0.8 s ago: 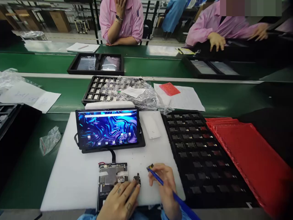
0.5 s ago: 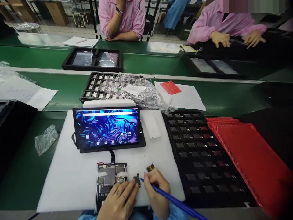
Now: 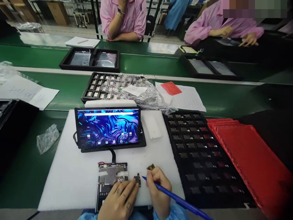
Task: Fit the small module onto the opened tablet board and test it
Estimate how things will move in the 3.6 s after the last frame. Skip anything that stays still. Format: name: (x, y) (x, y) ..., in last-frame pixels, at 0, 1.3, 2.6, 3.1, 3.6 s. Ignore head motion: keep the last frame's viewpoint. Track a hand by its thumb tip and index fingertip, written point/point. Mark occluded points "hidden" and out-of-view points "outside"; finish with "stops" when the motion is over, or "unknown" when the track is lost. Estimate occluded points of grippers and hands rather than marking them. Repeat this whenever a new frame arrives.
blue pen: (176, 199) (148, 195) (194, 175) (192, 178) (185, 162)
small metal card-slot module: (137, 180) (134, 180) (190, 161) (185, 163) hidden
left hand: (133, 196)/(139, 185) (97, 162)/(101, 156) unknown
right hand: (148, 170)/(153, 185) (138, 181)/(143, 188) (191, 161)/(195, 166) (192, 166)/(190, 169) (182, 154)/(186, 158)

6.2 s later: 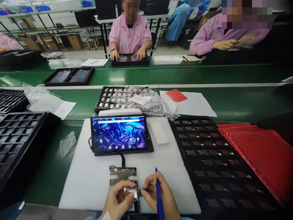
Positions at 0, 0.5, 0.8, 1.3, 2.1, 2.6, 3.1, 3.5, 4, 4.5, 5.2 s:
small metal card-slot module: (132, 193) (132, 194) (133, 194) (133, 192) (128, 188) (132, 192) (132, 192) (133, 194) (133, 194) (134, 196) (136, 194)
left hand: (134, 193)/(134, 187) (134, 193)/(135, 187) (135, 194)/(136, 188) (135, 195)/(137, 188) (132, 189)/(133, 184) (134, 194)/(136, 187) (134, 193)/(136, 188) (135, 194)/(137, 189) (135, 194)/(137, 188) (138, 197)/(140, 193) (136, 197)/(136, 190)
right hand: (141, 193)/(153, 187) (140, 193)/(152, 187) (141, 194)/(152, 187) (141, 192)/(150, 188) (139, 190)/(150, 188) (139, 191)/(147, 189) (139, 192)/(147, 189) (139, 193)/(147, 190) (140, 193)/(148, 190) (137, 198)/(146, 193) (141, 195)/(151, 194)

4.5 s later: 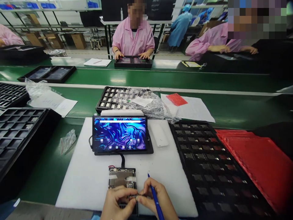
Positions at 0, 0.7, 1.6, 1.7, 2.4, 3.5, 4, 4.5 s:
small metal card-slot module: (133, 197) (134, 195) (131, 191) (131, 191) (133, 192) (133, 192) hidden hidden
left hand: (137, 198)/(138, 194) (135, 197)/(134, 191) (135, 193)/(133, 187) (135, 193)/(133, 187) (137, 193)/(135, 190) (137, 193)/(134, 187) unknown
right hand: (135, 198)/(144, 194) (139, 196)/(150, 196) (141, 192)/(145, 197) (140, 192)/(145, 197) (139, 188)/(146, 198) unknown

